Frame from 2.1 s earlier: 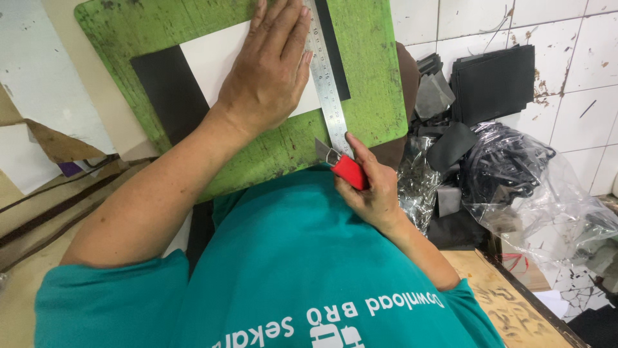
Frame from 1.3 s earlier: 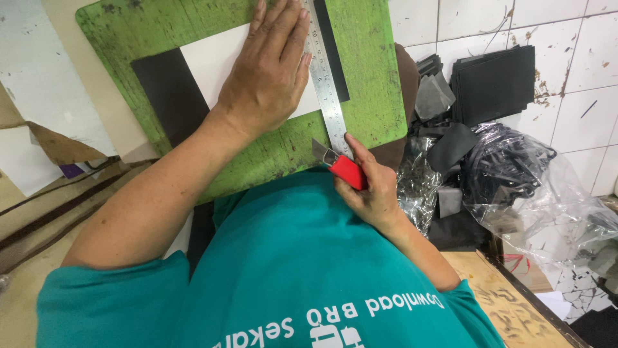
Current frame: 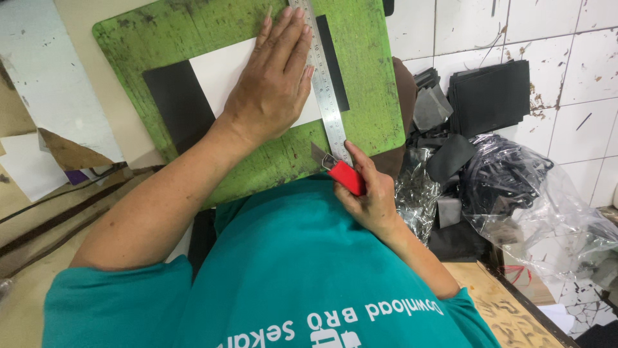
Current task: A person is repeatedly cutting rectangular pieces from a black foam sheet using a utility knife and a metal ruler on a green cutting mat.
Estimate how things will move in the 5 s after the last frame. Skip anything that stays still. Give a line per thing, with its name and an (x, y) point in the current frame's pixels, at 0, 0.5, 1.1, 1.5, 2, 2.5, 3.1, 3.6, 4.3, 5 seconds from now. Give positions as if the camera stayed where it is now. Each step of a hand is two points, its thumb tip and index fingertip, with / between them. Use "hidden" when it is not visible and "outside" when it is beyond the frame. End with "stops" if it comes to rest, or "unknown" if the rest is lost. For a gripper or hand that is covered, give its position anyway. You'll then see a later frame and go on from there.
red utility knife: (343, 174) (343, 174) (345, 176) (345, 177) (345, 175) (370, 162) (337, 54) (339, 81) (345, 63) (355, 141)
left hand: (315, 72)/(312, 33) (316, 72)/(311, 33) (314, 71)/(311, 34) (314, 71)/(311, 34) (316, 71)/(312, 34) (335, 101)/(313, 31) (330, 119)/(313, 34) (331, 115)/(313, 31) (334, 118)/(314, 33) (336, 117)/(313, 30)
right hand: (338, 185)/(351, 151) (338, 185)/(351, 150) (337, 188)/(350, 157) (338, 188)/(350, 159) (339, 187)/(351, 153) (358, 176)/(369, 147) (347, 106)/(352, 60) (351, 135)/(346, 87) (357, 118)/(357, 69) (368, 192)/(363, 145)

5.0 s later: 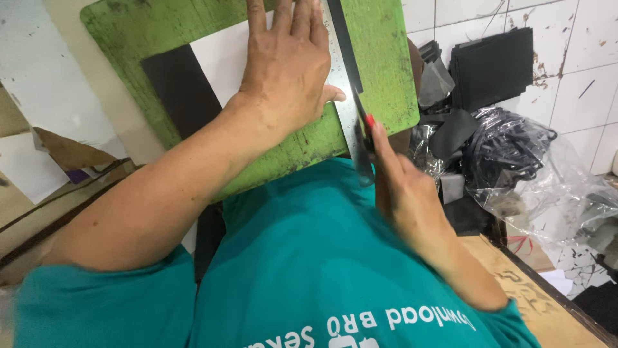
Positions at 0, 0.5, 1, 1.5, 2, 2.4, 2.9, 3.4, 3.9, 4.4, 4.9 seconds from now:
red utility knife: (368, 123) (371, 57) (343, 28) (372, 137) (345, 11) (360, 98) (396, 35) (437, 14) (392, 25) (364, 43) (350, 24)
bunch of thin black foam strips: hidden hidden hidden hidden hidden hidden (344, 47) (368, 38) (357, 52) (360, 41) (360, 41)
right hand: (382, 175)/(378, 127) (383, 131)/(387, 67) (345, 96)/(352, 31) (388, 192)/(385, 146) (350, 75)/(357, 16) (378, 153)/(368, 100) (368, 94)/(386, 84) (386, 79)/(411, 63) (380, 81)/(396, 79) (368, 102)/(370, 49) (353, 92)/(359, 31)

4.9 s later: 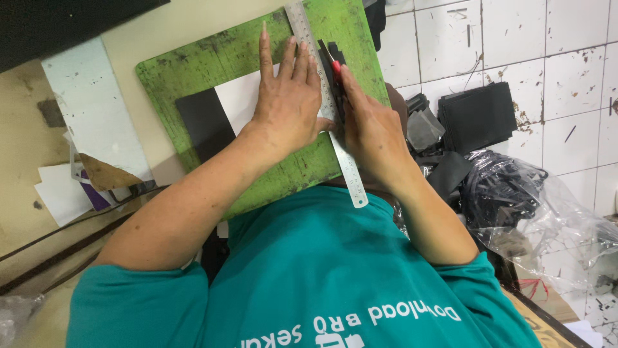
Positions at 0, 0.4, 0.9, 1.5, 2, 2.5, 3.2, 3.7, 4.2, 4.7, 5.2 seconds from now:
red utility knife: (336, 68) (335, 74) (350, 71) (368, 66) (372, 73) (346, 109) (379, 146) (355, 210) (279, 223) (286, 221) (336, 224)
green cutting mat: (270, 104) (270, 104) (270, 104) (270, 104) (270, 104) (270, 104) (270, 104) (270, 104) (279, 115) (282, 118) (293, 137)
bunch of thin black foam strips: (340, 70) (340, 70) (343, 84) (358, 84) (367, 76) (315, 124) (176, 225) hidden hidden hidden hidden
left hand: (336, 128)/(315, 62) (336, 129)/(317, 62) (339, 130)/(317, 60) (340, 133)/(316, 63) (325, 112)/(308, 82) (344, 160)/(337, 135) (187, 215)/(184, 230) (115, 205)/(122, 212) (154, 102)/(144, 81) (149, 94)/(152, 81) (170, 152)/(166, 152)
right hand: (342, 118)/(343, 72) (334, 134)/(343, 82) (342, 111)/(379, 51) (365, 115)/(396, 52) (375, 116)/(403, 53) (341, 159)/(370, 83) (358, 175)/(363, 152) (330, 237)/(336, 237) (276, 255)/(288, 253) (281, 255)/(286, 248) (313, 251)/(321, 243)

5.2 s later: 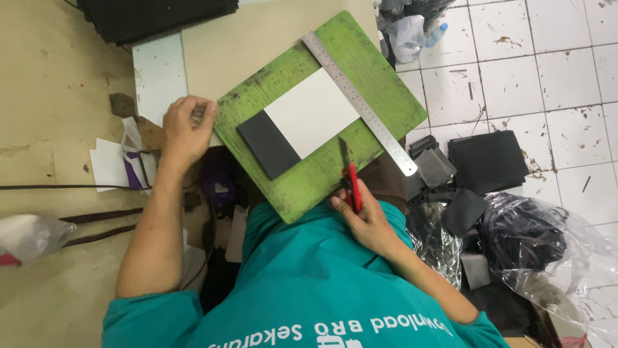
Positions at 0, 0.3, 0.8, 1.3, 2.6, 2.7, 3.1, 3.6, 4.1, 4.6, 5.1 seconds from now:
red utility knife: (351, 180) (376, 180) (435, 136) (452, 91) (465, 71) (460, 58) outside (441, 10) (328, 107) (387, 88) (411, 118)
metal ruler: (359, 103) (359, 103) (359, 103) (359, 103) (359, 103) (359, 103) (359, 103) (359, 103) (359, 103) (332, 68) (365, 79)
green cutting mat: (317, 116) (323, 115) (334, 102) (337, 100) (325, 88) (318, 89) (311, 85) (299, 73) stops
left hand: (217, 111)/(212, 113) (223, 132)/(218, 137) (261, 179)/(257, 179) (300, 199)/(294, 201) (230, 102)/(225, 98) (229, 115)/(223, 111) (249, 158)/(238, 148) (282, 157)/(267, 146) (283, 149)/(274, 140) (275, 123)/(257, 93) (287, 137)/(266, 60)
right hand: (329, 204)/(337, 200) (350, 198)/(359, 195) (401, 154)/(411, 158) (425, 117)/(433, 122) (437, 85)/(442, 93) (432, 72)/(438, 78) (406, 22)/(413, 27) (405, 35)/(417, 37) (313, 140)/(324, 133) (354, 127)/(370, 117) (379, 145)/(388, 127)

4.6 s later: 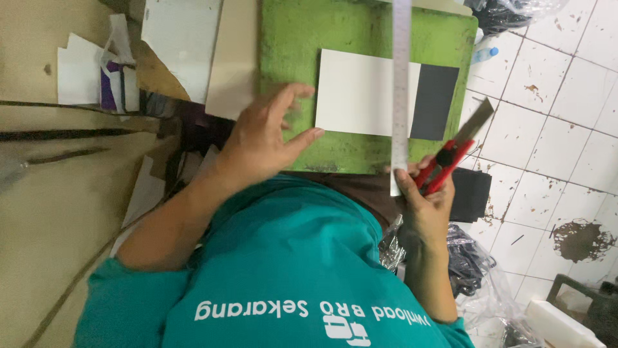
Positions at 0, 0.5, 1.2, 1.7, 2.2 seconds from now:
red utility knife: (452, 155) (453, 186) (470, 118) (447, 97) (436, 97)
metal ruler: (401, 92) (431, 116) (412, 99) (412, 98) (409, 102)
black foam sheet stack: (435, 102) (435, 102) (435, 102) (435, 102) (439, 84)
left hand: (320, 141)/(313, 98) (318, 148)/(336, 52) (313, 127)/(323, 40) (316, 133)/(325, 41) (317, 131)/(325, 51)
right hand: (397, 175)/(417, 172) (409, 198)/(424, 180) (431, 131)/(449, 118) (413, 116)/(432, 95) (394, 120)/(424, 94)

